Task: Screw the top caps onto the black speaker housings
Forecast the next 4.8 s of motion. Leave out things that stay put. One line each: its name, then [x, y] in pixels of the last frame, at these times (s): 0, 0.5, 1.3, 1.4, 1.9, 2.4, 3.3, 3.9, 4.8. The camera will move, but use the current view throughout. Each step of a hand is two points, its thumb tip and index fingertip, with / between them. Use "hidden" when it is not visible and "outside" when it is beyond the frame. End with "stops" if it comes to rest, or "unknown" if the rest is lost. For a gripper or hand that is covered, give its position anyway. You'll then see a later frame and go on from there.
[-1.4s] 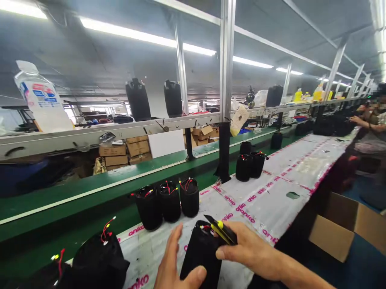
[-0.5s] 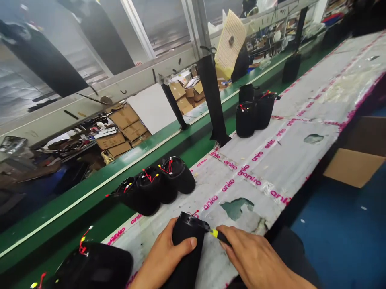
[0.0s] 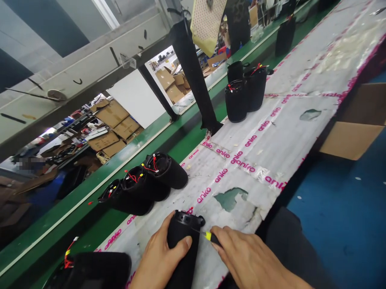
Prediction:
yellow and black utility knife: [212, 237] [211, 236] [208, 233] [208, 234] [207, 231] [204, 232] [213, 229] [219, 227] [213, 230]
black speaker housing with wires: [183, 247] [183, 247] [185, 235] [185, 237] [184, 242] [184, 243] [184, 240] [187, 244] [189, 243]
left hand: [185, 233]/[174, 212] [186, 234]/[176, 212] [191, 238]/[175, 208] [191, 237]/[176, 207] [189, 240]/[175, 210] [190, 240]/[176, 209] [191, 236]/[178, 208] [191, 239]/[175, 209] [193, 243]/[181, 213]
right hand: [217, 244]/[212, 237] [219, 244]/[212, 234] [233, 249]/[214, 232] [230, 248]/[214, 234] [210, 237]/[205, 230] [205, 238]/[204, 234] unknown

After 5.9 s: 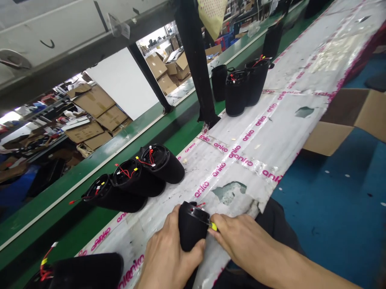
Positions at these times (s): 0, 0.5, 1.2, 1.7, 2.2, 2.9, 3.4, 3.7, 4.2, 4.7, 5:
yellow and black utility knife: [213, 226] [236, 218] [219, 228] [218, 226] [222, 230] [226, 228] [229, 231] [226, 227] [233, 230] [226, 238] [198, 236]
black speaker housing with wires: [193, 233] [199, 231] [201, 232] [199, 230] [200, 234] [205, 232] [208, 231] [208, 229] [208, 238] [183, 244] [174, 250]
left hand: [198, 239]/[181, 204] [199, 239]/[180, 202] [203, 239]/[184, 202] [203, 239]/[186, 200] [205, 240]/[186, 199] [208, 238]/[190, 197] [210, 235]/[191, 198] [211, 234]/[191, 199] [211, 226]/[194, 197] [191, 230]/[162, 198] [184, 237]/[155, 206]
right hand: [212, 231]/[215, 232] [233, 224]/[229, 223] [219, 231]/[219, 233] [221, 231]/[221, 232] [225, 232]/[221, 232] [227, 232]/[231, 237] [234, 231]/[234, 234] [234, 230]/[230, 230] [232, 235]/[227, 233] [225, 241]/[216, 235] [204, 237]/[201, 242]

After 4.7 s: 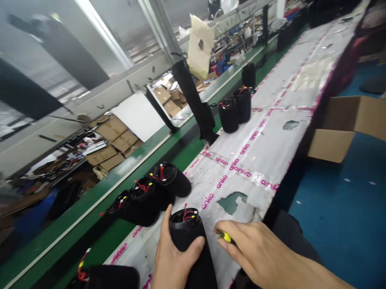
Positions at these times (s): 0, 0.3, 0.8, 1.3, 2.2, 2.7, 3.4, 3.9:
yellow and black utility knife: [226, 237] [204, 238] [205, 245] [205, 241] [209, 243] [216, 235] [213, 236] [218, 242]
black speaker housing with wires: [192, 246] [185, 251] [183, 258] [185, 256] [189, 257] [199, 247] [196, 255] [197, 256]
left hand: [197, 232]/[173, 208] [192, 239]/[167, 214] [188, 243]/[164, 216] [189, 238]/[165, 215] [195, 238]/[171, 217] [202, 227]/[187, 215] [199, 231]/[187, 216] [198, 234]/[185, 215]
right hand: [225, 240]/[218, 236] [209, 239]/[206, 242] [209, 246]/[206, 250] [209, 247]/[207, 250] [218, 243]/[213, 245] [223, 241]/[218, 240] [214, 236]/[215, 240] [218, 243]/[220, 247]

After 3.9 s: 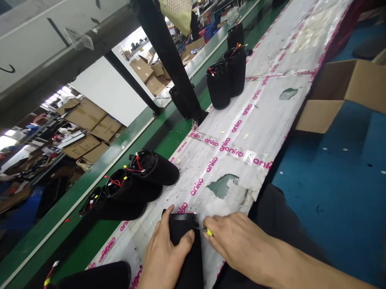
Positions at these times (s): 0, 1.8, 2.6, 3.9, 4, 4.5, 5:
yellow and black utility knife: [208, 232] [234, 213] [252, 165] [231, 180] [228, 182] [200, 228] [199, 237]
black speaker housing with wires: [186, 247] [180, 248] [172, 137] [171, 151] stops
black speaker housing with wires: [179, 101] [179, 101] [179, 101] [185, 212] [187, 232] [170, 269] [169, 262]
left hand: [186, 227]/[172, 206] [182, 233]/[182, 210] [180, 132]/[151, 108] [213, 223]/[180, 179] [192, 265]/[177, 190] [175, 267]/[162, 228] [170, 247]/[166, 223]
right hand: [208, 232]/[210, 236] [219, 216]/[215, 217] [234, 161]/[229, 165] unknown

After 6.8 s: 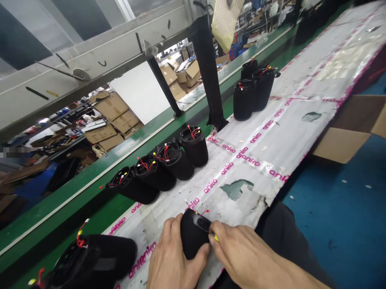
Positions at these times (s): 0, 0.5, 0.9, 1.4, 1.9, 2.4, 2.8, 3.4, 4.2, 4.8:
yellow and black utility knife: [215, 237] [217, 236] [209, 229] [221, 236] [217, 234] [214, 230] [224, 233] [224, 233] [219, 231] [216, 225]
black speaker housing with wires: [195, 237] [199, 236] [196, 234] [196, 244] [199, 243] [199, 237] [200, 243] [194, 239] [198, 239] [201, 228]
left hand: [200, 241]/[185, 214] [201, 242]/[182, 212] [200, 236]/[184, 212] [203, 236]/[187, 206] [205, 238]/[188, 207] [205, 231]/[188, 205] [202, 226]/[188, 205] [201, 224]/[185, 203] [202, 225]/[186, 201] [206, 223]/[190, 204]
right hand: [221, 241]/[214, 243] [219, 239]/[218, 245] [221, 240]/[217, 246] [222, 237]/[221, 243] [223, 240]/[220, 245] [221, 236]/[219, 239] [221, 234]/[220, 237] [230, 245]/[223, 245] [221, 235]/[216, 238] [222, 235]/[218, 240]

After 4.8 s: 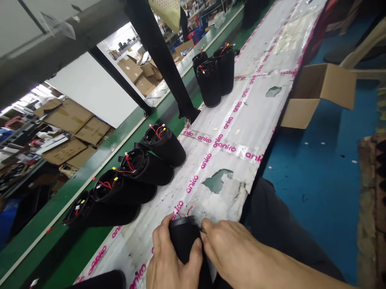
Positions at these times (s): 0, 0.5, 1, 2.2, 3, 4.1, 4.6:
yellow and black utility knife: [202, 231] [197, 228] [211, 235] [201, 248] [199, 241] [198, 246] [181, 249]
black speaker housing with wires: [186, 242] [184, 241] [171, 278] [181, 264] [184, 252] [174, 274] [171, 277]
left hand: [189, 236]/[171, 216] [186, 233]/[171, 216] [164, 260]/[150, 221] [181, 244]/[167, 226] [186, 240]/[172, 225] [166, 245]/[161, 233] [171, 254]/[160, 235]
right hand: [209, 242]/[207, 248] [204, 243]/[202, 247] [200, 238]/[190, 219] [203, 257]/[198, 255] [211, 257]/[200, 251] [200, 254]/[194, 251] [192, 258]/[188, 267]

